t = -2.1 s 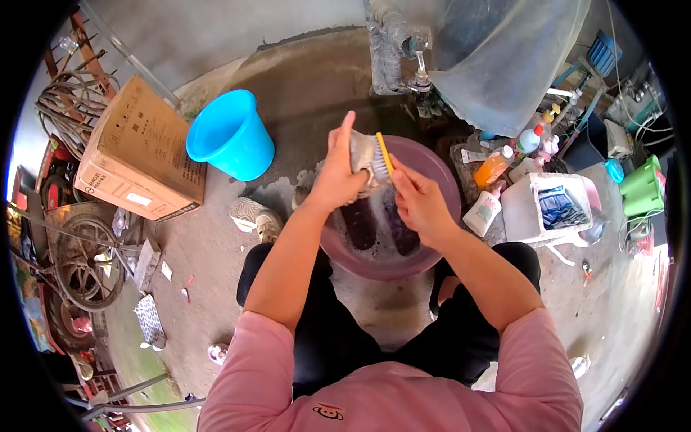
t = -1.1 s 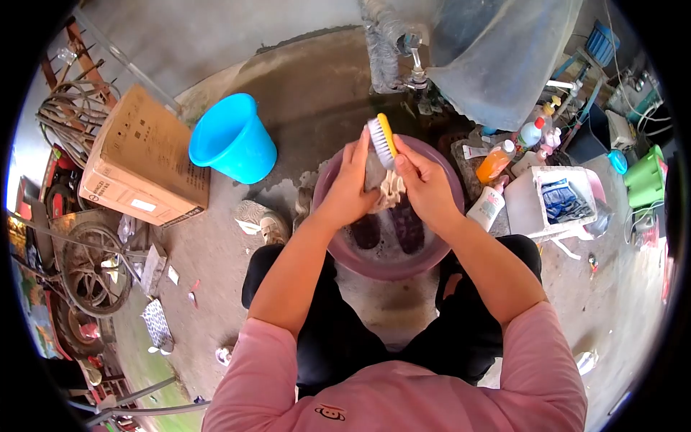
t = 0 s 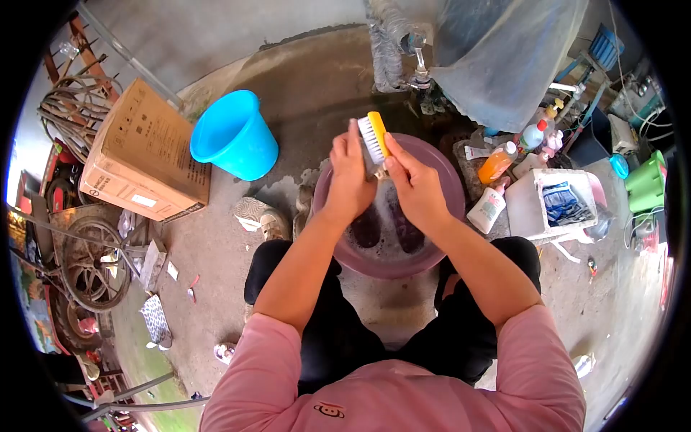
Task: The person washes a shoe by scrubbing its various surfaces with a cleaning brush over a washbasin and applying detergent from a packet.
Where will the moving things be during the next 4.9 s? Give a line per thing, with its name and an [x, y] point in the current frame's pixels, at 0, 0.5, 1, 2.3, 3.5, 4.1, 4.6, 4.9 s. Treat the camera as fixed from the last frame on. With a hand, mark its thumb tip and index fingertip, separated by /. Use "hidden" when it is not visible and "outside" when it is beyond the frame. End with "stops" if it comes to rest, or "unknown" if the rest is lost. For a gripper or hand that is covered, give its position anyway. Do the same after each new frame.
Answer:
white and pink sandal shoe: [369, 164] [359, 166] [386, 189] [364, 192] [344, 143] [319, 152] [333, 166] [333, 156]
yellow scrub brush: [377, 143] [371, 152] [433, 119] [401, 151] [403, 144] [371, 152] [386, 139] [385, 125]
left hand: [369, 171]/[349, 121] [363, 167]/[344, 113] [366, 194]/[373, 132] [341, 170]/[332, 133] [349, 143]/[358, 143] [353, 142]/[349, 164] [363, 148]/[365, 167] [355, 149]/[362, 164]
right hand: [388, 163]/[388, 141] [387, 172]/[385, 147] [431, 135]/[428, 131] [384, 174]/[384, 162] [401, 160]/[409, 122] [376, 162]/[381, 136] [384, 143]/[394, 119] [382, 137]/[389, 115]

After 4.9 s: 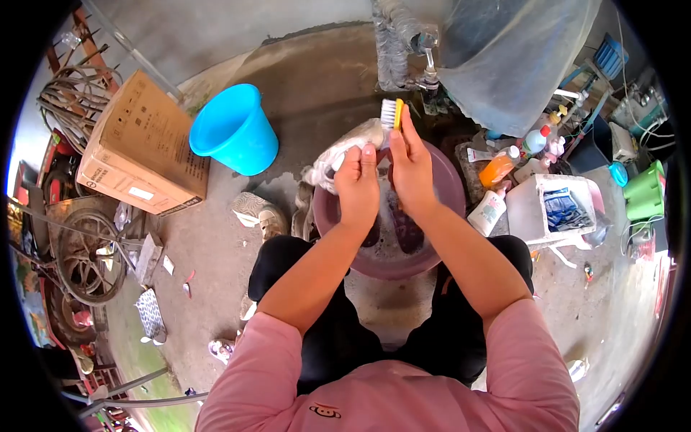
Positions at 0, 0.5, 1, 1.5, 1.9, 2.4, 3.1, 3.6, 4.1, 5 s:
white and pink sandal shoe: [340, 154] [338, 143] [342, 150] [337, 140] [339, 152] [375, 158] [362, 155] [368, 161] [354, 158] [345, 144]
yellow scrub brush: [394, 125] [376, 151] [386, 136] [383, 150] [387, 135] [435, 120] [439, 128] [405, 149] [373, 236] [384, 145]
left hand: [362, 148]/[369, 163] [359, 141]/[367, 153] [362, 146]/[374, 159] [354, 139]/[364, 159] [360, 144]/[370, 161] [367, 142]/[383, 138] [375, 145]/[361, 130] [377, 156]/[377, 144] [347, 141]/[359, 140] [371, 158]/[376, 149]
right hand: [391, 137]/[398, 115] [376, 167]/[387, 134] [380, 151]/[391, 119] [381, 160]/[394, 126] [386, 145]/[398, 111] [415, 138]/[436, 94] [423, 137]/[435, 117] [386, 167]/[397, 147] [382, 273]/[367, 221] [397, 131]/[397, 111]

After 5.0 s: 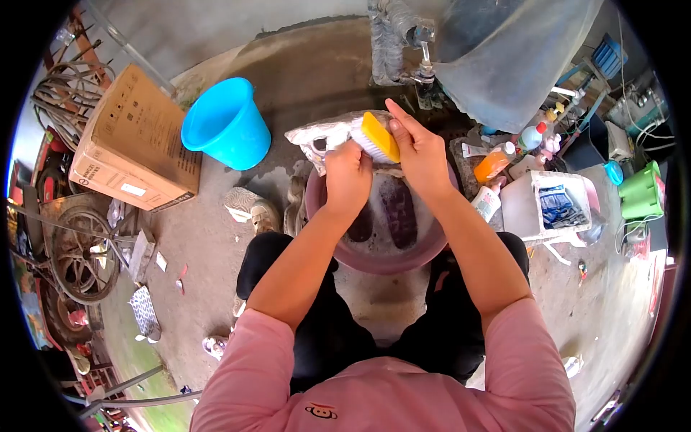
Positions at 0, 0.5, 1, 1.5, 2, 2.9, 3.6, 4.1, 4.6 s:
white and pink sandal shoe: [337, 138] [359, 159] [364, 172] [373, 170] [359, 176] [352, 177] [361, 177] [355, 178] [361, 172]
yellow scrub brush: [378, 139] [366, 145] [365, 147] [387, 137] [359, 162] [349, 155] [365, 143] [353, 166] [365, 150]
left hand: [364, 152]/[369, 143] [344, 136]/[356, 143] [341, 140]/[355, 135] [352, 139]/[370, 141] [335, 138]/[355, 140] [329, 141]/[350, 141] [346, 143]/[359, 141] [331, 132]/[346, 134] [347, 138]/[362, 141]
right hand: [391, 125]/[391, 104] [378, 134]/[374, 128] [381, 135]/[372, 125] [399, 128]/[390, 120] [377, 150]/[366, 140] [367, 148]/[357, 135] [380, 136]/[373, 127] [373, 155]/[367, 143] [383, 147]/[378, 133]

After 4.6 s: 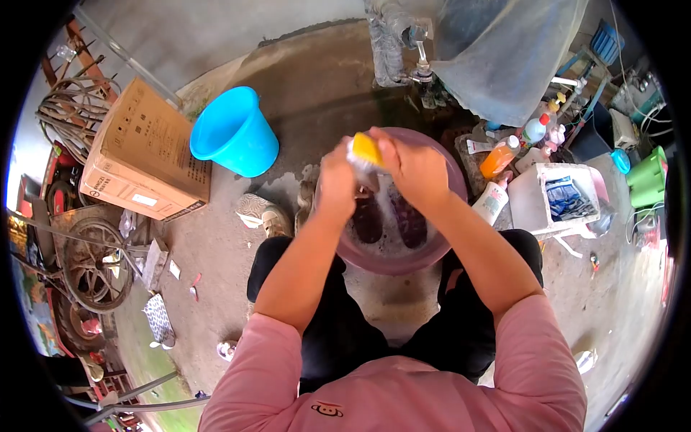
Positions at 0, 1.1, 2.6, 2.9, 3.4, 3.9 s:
white and pink sandal shoe: [364, 173] [370, 188] [333, 142] [343, 148] stops
yellow scrub brush: [366, 151] [361, 159] [375, 135] [369, 142] [385, 127] [379, 142]
left hand: [349, 141]/[363, 143] [347, 151]/[356, 147] [347, 136]/[365, 139] [357, 137]/[371, 144] [370, 143]/[371, 157] [364, 145]/[371, 155]
right hand: [383, 147]/[378, 134] [374, 155]/[371, 137] [380, 143]/[388, 109] [370, 156]/[379, 122] [387, 135]/[392, 115] [384, 153]/[391, 131]

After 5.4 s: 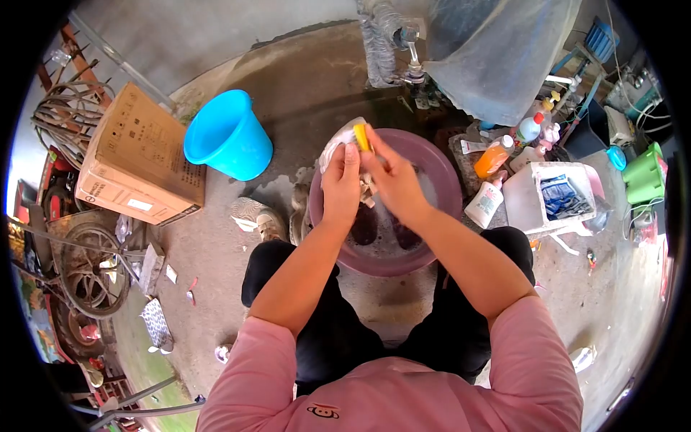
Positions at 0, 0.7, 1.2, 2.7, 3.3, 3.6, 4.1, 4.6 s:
white and pink sandal shoe: [344, 149] [345, 150] [374, 178] [359, 214] [373, 259] [378, 229] [333, 198] [338, 198]
yellow scrub brush: [363, 143] [373, 151] [406, 126] [413, 193] [385, 197] [409, 160] [342, 234] [345, 255]
left hand: [346, 145]/[364, 145] [353, 153]/[359, 163] [349, 160]/[357, 155] [320, 216]/[324, 222] [349, 283]/[375, 258] [343, 233]/[381, 234] [324, 222]/[328, 209] [324, 217]/[324, 204]
right hand: [363, 154]/[364, 132] [375, 162]/[382, 140] [404, 131]/[409, 111] [398, 211]/[397, 205] [388, 223]/[378, 208] [415, 156]/[428, 141] [350, 246]/[347, 221] [349, 258]/[349, 237]

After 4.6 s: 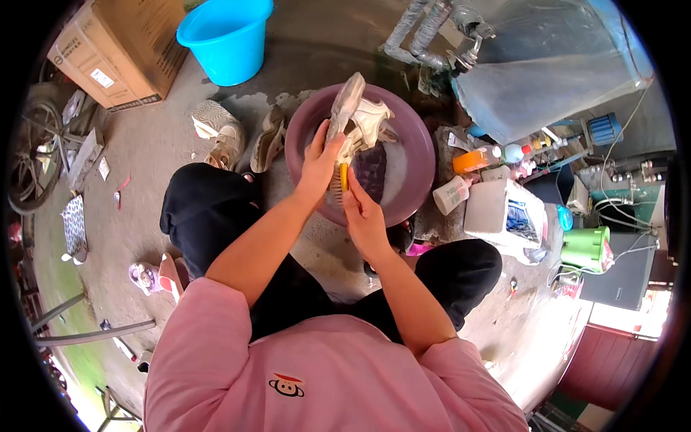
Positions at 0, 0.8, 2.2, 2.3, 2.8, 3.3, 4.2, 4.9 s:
white and pink sandal shoe: [356, 124] [369, 135] [356, 121] [362, 125] [396, 152] [378, 146] [373, 148] [383, 140]
yellow scrub brush: [341, 184] [338, 192] [411, 185] [410, 187] [379, 213] [370, 200] stops
pink and white detergent packet: [418, 248] [418, 248] [418, 248] [418, 248] [418, 248] [418, 248] [461, 267] [503, 261]
left hand: [339, 136]/[333, 126] [350, 151]/[340, 131] [322, 128]/[363, 129] [327, 130]/[366, 134] [355, 155]/[397, 165] [353, 150]/[380, 157] [356, 151]/[368, 155] [371, 141]/[378, 144]
right hand: [349, 188]/[352, 166] [345, 205]/[350, 182] [412, 178]/[400, 177] [416, 179]/[399, 178] [417, 152]/[393, 146] [544, 254]/[547, 248] [462, 278]/[461, 277] [511, 260]/[500, 273]

